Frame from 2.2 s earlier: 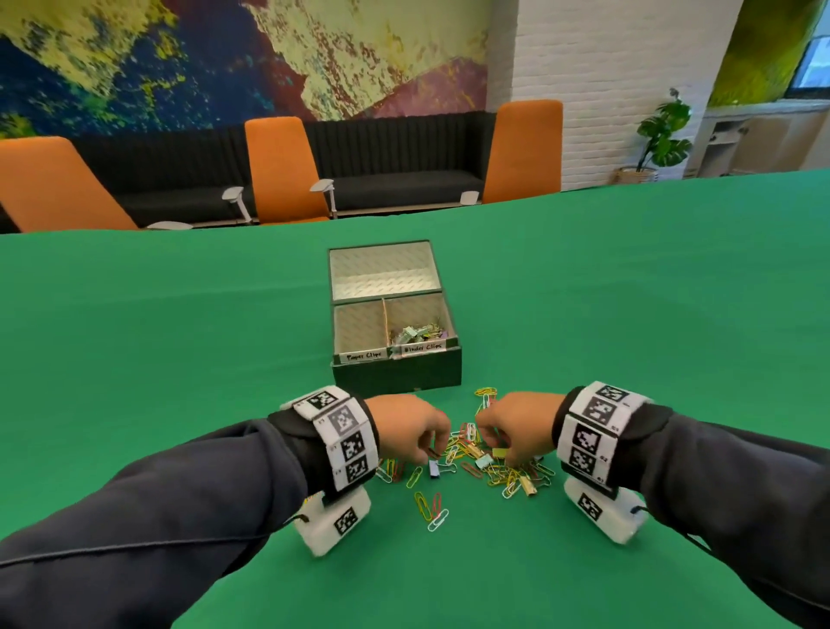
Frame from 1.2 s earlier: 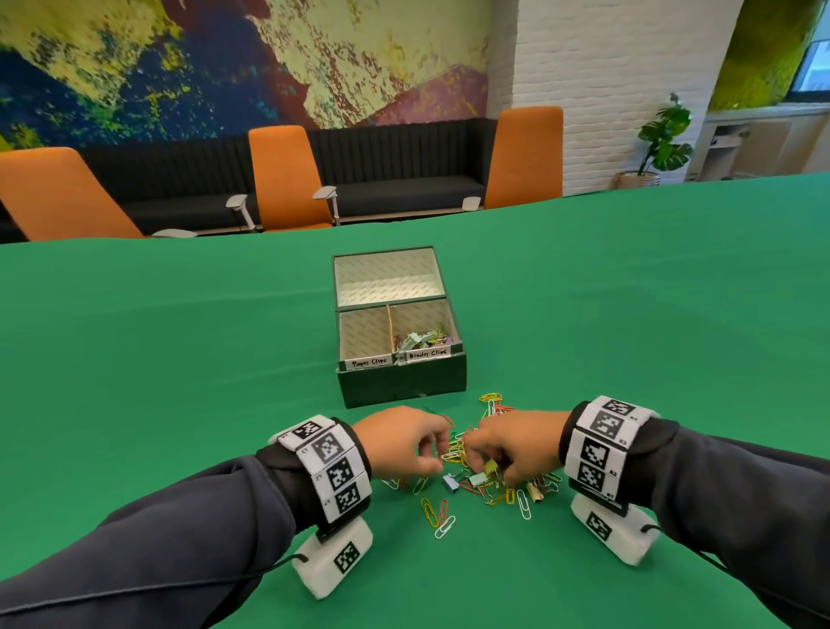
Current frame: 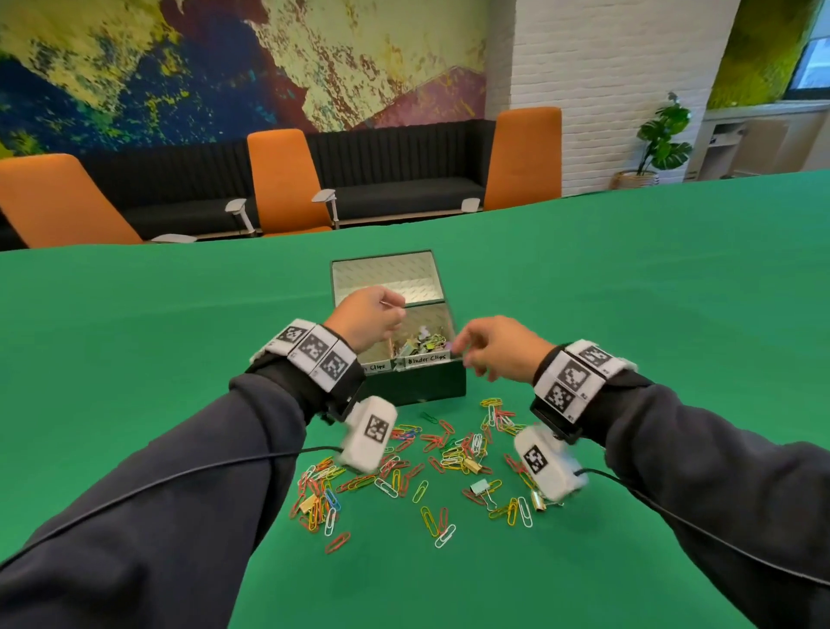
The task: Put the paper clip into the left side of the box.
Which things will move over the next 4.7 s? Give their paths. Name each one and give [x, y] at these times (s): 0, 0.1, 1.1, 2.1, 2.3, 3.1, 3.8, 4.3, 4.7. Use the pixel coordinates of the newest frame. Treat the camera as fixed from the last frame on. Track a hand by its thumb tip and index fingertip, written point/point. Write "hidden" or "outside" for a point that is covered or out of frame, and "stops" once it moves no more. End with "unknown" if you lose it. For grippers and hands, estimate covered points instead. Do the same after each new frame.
gold binder clip: [538, 501] [538, 501] [538, 501] [527, 419] [550, 399] hidden hidden hidden hidden
left hand: [404, 310]/[405, 305] [406, 336]/[410, 333] [470, 451]/[469, 452] [478, 509]/[482, 480] [459, 505]/[468, 494] [400, 424]/[416, 403] [376, 425]/[377, 411] [417, 309]/[412, 308] [508, 409]/[512, 399]
right hand: [466, 358]/[452, 352] [482, 420]/[469, 417] [543, 430]/[537, 433] [536, 413]/[516, 421] [542, 388]/[527, 384] [504, 421]/[511, 416] [466, 255]/[448, 279] [494, 344]/[490, 345] [538, 469]/[540, 448]

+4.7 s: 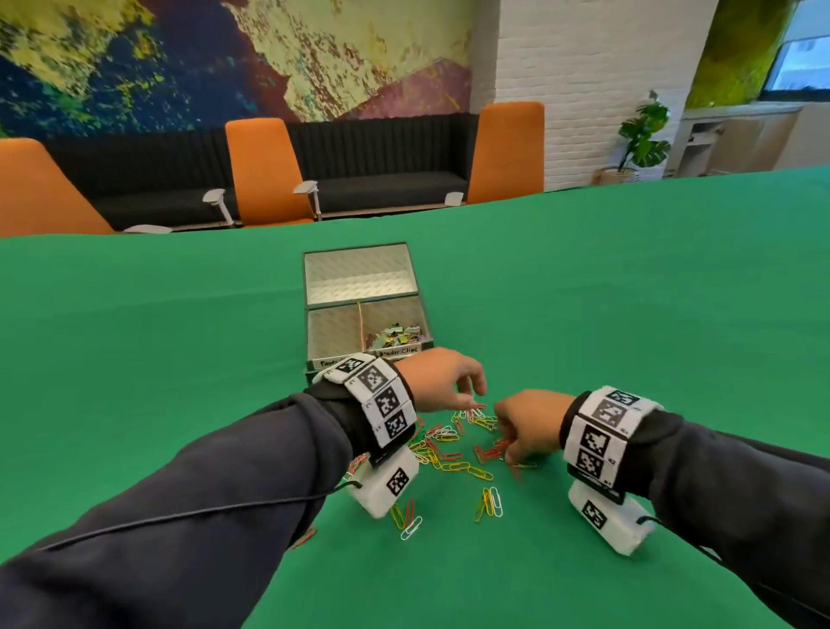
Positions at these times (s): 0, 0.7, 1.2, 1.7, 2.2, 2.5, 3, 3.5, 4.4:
left hand: [477, 401]/[481, 391] [502, 432]/[510, 420] [461, 416]/[468, 388] [411, 427]/[410, 416] [393, 423]/[385, 412] [396, 426]/[401, 401] [378, 355]/[380, 344] [374, 316]/[376, 303] [325, 456]/[328, 426]
right hand: [506, 460]/[509, 439] [527, 454]/[538, 430] [529, 446]/[524, 442] [472, 387]/[453, 389] [432, 405]/[417, 412] [433, 405]/[417, 408] [414, 309]/[403, 285] [513, 392]/[505, 385] [434, 437]/[437, 425]

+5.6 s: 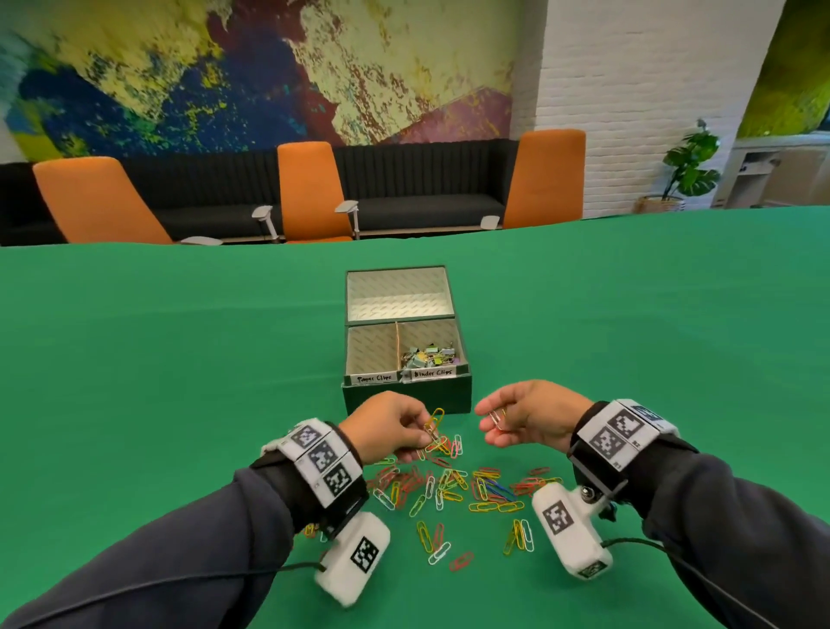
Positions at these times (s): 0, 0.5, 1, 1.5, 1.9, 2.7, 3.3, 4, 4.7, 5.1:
small bunch of paper clips: [433, 424] [340, 383] hidden hidden hidden hidden hidden hidden hidden hidden
left hand: [426, 438]/[426, 437] [336, 396]/[334, 391] [350, 333]/[355, 328] [363, 472]/[372, 430] [384, 459]/[389, 454] [359, 424]/[363, 422] [364, 330]/[370, 337] [324, 440]/[333, 427] [339, 474]/[347, 468] [347, 417]/[347, 412]
right hand: [505, 428]/[482, 418] [391, 319]/[382, 311] [450, 369]/[436, 360] [424, 473]/[426, 445] [449, 447]/[432, 448] [420, 479]/[424, 470] [442, 478]/[427, 477] [375, 332]/[367, 324] [402, 495]/[385, 452] [415, 470]/[408, 478]

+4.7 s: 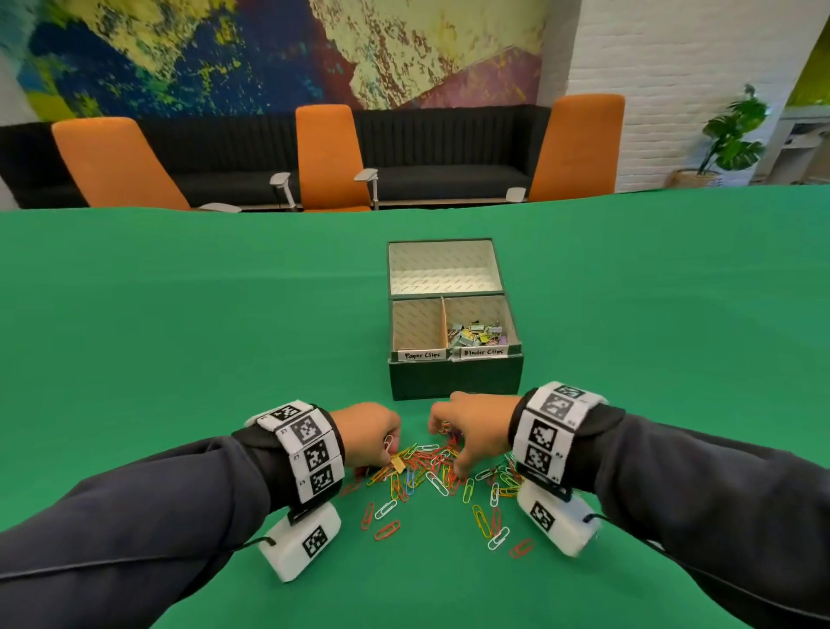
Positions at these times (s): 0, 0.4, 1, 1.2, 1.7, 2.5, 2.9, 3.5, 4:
yellow binder clip: [397, 463] [397, 463] [397, 463] [397, 463] [422, 448] [460, 426] [469, 411] hidden hidden
left hand: [387, 452]/[394, 446] [397, 395]/[399, 390] [409, 302]/[407, 296] [378, 326]/[384, 320] [403, 471]/[407, 454] [457, 420]/[458, 383] [462, 412]/[458, 405] [439, 413]/[433, 418] [398, 437]/[396, 435]
right hand: [455, 477]/[433, 431] [468, 452]/[462, 460] [473, 445]/[464, 440] [443, 355]/[443, 350] [446, 366]/[439, 353] [448, 404]/[463, 418] [463, 403]/[476, 410] [488, 306]/[489, 307] [484, 439]/[470, 402]

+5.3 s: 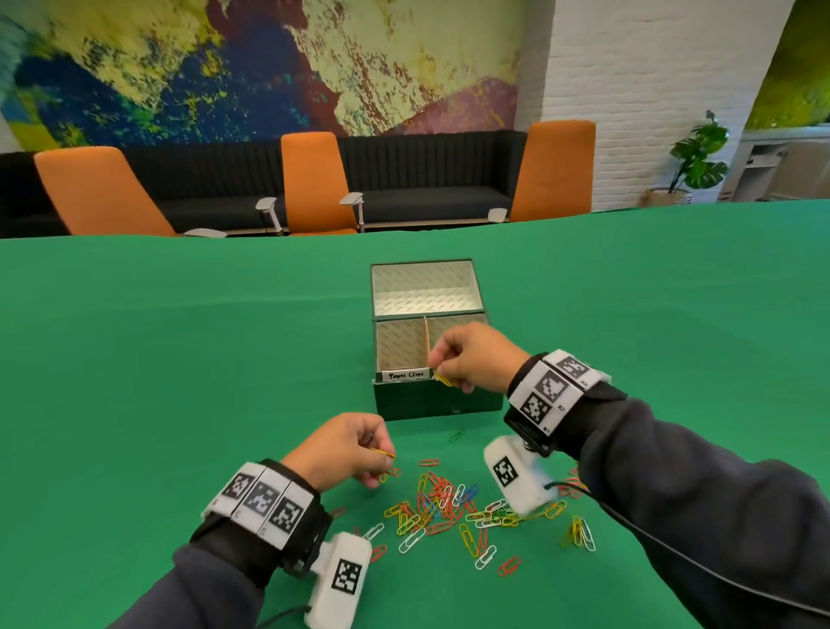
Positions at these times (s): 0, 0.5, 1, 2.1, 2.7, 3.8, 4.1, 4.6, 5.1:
pile of coloured paper clips: [456, 508] [456, 508] [456, 508] [487, 516] [480, 509] [480, 509] [480, 509] [474, 524] [505, 525]
bunch of mixed paper clips: hidden hidden hidden [452, 504] [387, 460] hidden hidden hidden hidden
left hand: [386, 464]/[385, 456] [376, 422]/[374, 413] [397, 380]/[404, 370] [453, 514]/[457, 487] [389, 457]/[382, 441] [396, 326]/[403, 318] [378, 397]/[385, 390] [386, 563]/[391, 492] [467, 512]/[484, 505]
right hand: [440, 369]/[434, 367] [440, 328]/[434, 326] [546, 447]/[529, 420] [512, 474]/[503, 470] [428, 370]/[427, 365] [492, 438]/[473, 426] [458, 461]/[433, 437] [447, 512]/[433, 493] [618, 510]/[618, 480]

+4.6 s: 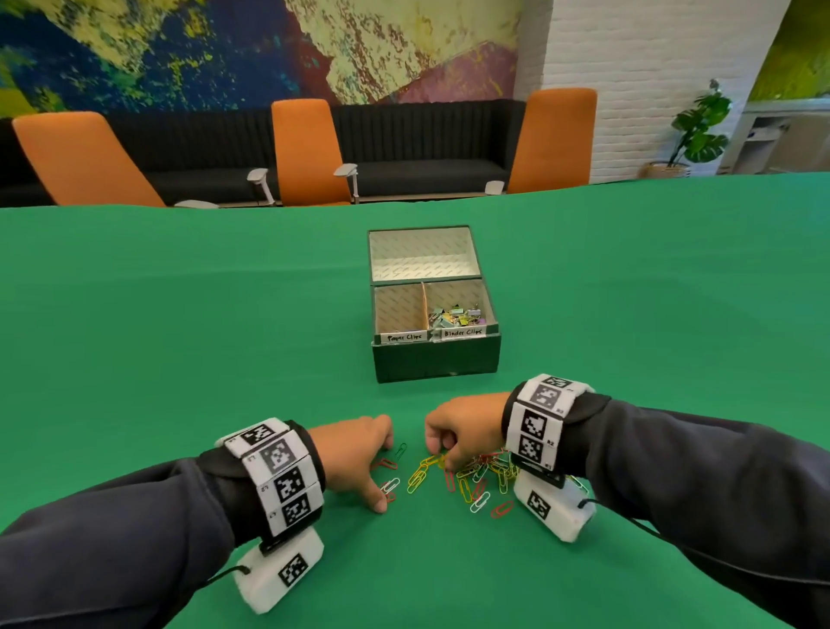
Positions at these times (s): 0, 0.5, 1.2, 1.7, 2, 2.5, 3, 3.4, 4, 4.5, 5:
pile of coloured paper clips: [469, 473] [498, 474] [505, 478] [447, 487] [447, 487] [447, 487] [447, 487] [447, 487] [447, 487] [451, 490] [444, 486]
bunch of yellow and orange paper clips: hidden hidden [482, 464] [394, 395] [398, 360] hidden hidden hidden hidden hidden hidden
left hand: [386, 509]/[390, 447] [463, 463]/[479, 456] [468, 460]/[489, 455] [390, 398]/[393, 379] [393, 357]/[395, 341] [385, 297]/[392, 282] [343, 396]/[345, 381] [359, 475]/[365, 447] [400, 451]/[399, 419] [472, 479]/[474, 446] [433, 513]/[431, 443]
right hand: [444, 463]/[430, 447] [605, 460]/[606, 433] [543, 501]/[530, 440] [480, 464]/[466, 463] [472, 446]/[466, 442] [450, 344]/[445, 336] [412, 312]/[398, 306] [434, 424]/[403, 393] [461, 421]/[426, 416] [577, 502]/[549, 446] [464, 500]/[451, 456]

